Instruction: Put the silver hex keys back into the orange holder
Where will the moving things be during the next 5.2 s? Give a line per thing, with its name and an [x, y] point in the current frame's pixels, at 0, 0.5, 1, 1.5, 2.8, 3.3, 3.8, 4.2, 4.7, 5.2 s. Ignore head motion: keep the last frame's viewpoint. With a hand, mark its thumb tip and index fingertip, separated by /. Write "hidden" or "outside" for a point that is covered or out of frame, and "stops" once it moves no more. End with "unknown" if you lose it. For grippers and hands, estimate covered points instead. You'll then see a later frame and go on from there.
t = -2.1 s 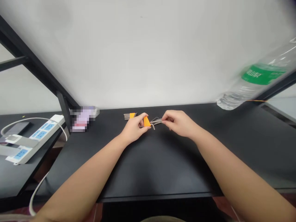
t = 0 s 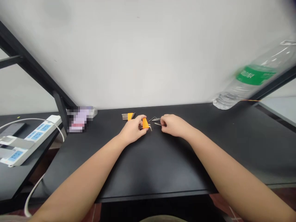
silver hex key: [158, 125] [152, 123] hidden hidden hidden hidden hidden hidden hidden hidden
silver hex key: hidden hidden [157, 120] [158, 121] [153, 122] [153, 125] hidden hidden hidden hidden
silver hex key: hidden hidden hidden hidden hidden hidden hidden [158, 121] [159, 123] [153, 123]
left hand: [146, 129]/[147, 118] [148, 130]/[149, 120] [149, 131]/[150, 121] [149, 131]/[150, 122] [149, 131]/[150, 120] [150, 132]/[151, 125] [150, 133]/[151, 123] stops
right hand: [165, 127]/[165, 127] [159, 123]/[155, 125] [163, 121]/[160, 120] [164, 123]/[164, 124] [161, 122]/[157, 125] [157, 126]/[154, 128] [157, 125]/[154, 129] [165, 120]/[163, 121] [165, 125]/[164, 126] [158, 124]/[156, 128]

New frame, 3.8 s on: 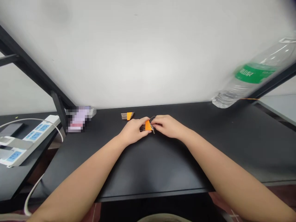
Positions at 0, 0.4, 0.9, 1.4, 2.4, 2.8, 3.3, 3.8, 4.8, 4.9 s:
silver hex key: hidden [158, 120] [159, 123] [153, 122] [154, 122] [153, 123] hidden hidden hidden hidden
thin silver hex key: hidden hidden hidden hidden hidden hidden hidden [160, 117] [154, 124] [154, 124]
right hand: [157, 125]/[154, 128] [165, 119]/[163, 120] [165, 124]/[165, 126] [158, 123]/[156, 127] [159, 121]/[155, 125] [158, 126]/[155, 126] [158, 127]/[156, 126] [166, 118]/[163, 116] [161, 125]/[158, 128] [161, 125]/[157, 128]

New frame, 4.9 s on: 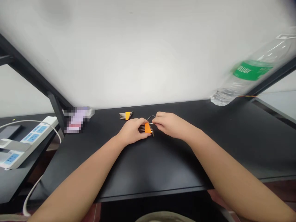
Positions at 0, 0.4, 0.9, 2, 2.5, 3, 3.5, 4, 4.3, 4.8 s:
thin silver hex key: [151, 117] [151, 117] [151, 117] hidden [151, 121] [152, 121] [152, 122] [152, 121] [151, 123] hidden
right hand: [158, 125]/[155, 127] [159, 124]/[155, 128] [157, 124]/[153, 128] [160, 124]/[158, 125] [159, 122]/[157, 125] [159, 122]/[157, 125] [159, 122]/[157, 125] [159, 122]/[157, 126] [156, 123]/[153, 126] [148, 124]/[146, 122]

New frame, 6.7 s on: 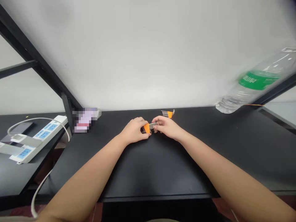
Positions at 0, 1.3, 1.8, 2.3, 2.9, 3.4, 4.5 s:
right hand: [154, 128]/[152, 124] [161, 123]/[160, 122] [158, 127]/[155, 126] [155, 128]/[159, 133] [162, 125]/[164, 124] [163, 128]/[157, 125] [171, 126]/[170, 124]

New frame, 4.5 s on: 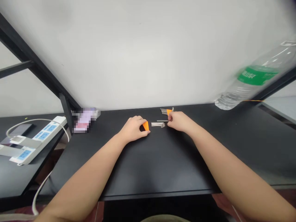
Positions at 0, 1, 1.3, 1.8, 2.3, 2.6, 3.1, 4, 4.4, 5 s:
large silver hex key: [163, 121] [152, 122] [147, 116] [146, 116] [148, 117] hidden hidden hidden hidden hidden
silver hex key: hidden hidden hidden [162, 119] [153, 119] [152, 123] hidden hidden hidden hidden
right hand: [171, 124]/[170, 123] [158, 127]/[151, 125] [166, 119]/[164, 119] [168, 120]/[167, 119] [162, 118]/[157, 120] [157, 125]/[152, 126] [164, 123]/[164, 124] [161, 122]/[155, 124] [161, 124]/[160, 124] [167, 127]/[166, 126]

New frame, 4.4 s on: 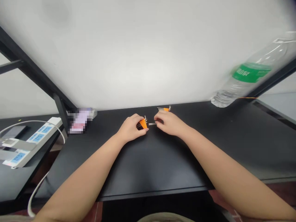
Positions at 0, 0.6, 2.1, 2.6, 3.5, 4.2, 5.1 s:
silver hex key: hidden [156, 122] [150, 122] [150, 122] [148, 124] hidden hidden
right hand: [158, 123]/[156, 123] [163, 126]/[162, 125] [157, 122]/[153, 125] [158, 121]/[155, 124] [151, 128]/[149, 127] [162, 124]/[161, 126] [156, 124]/[154, 126]

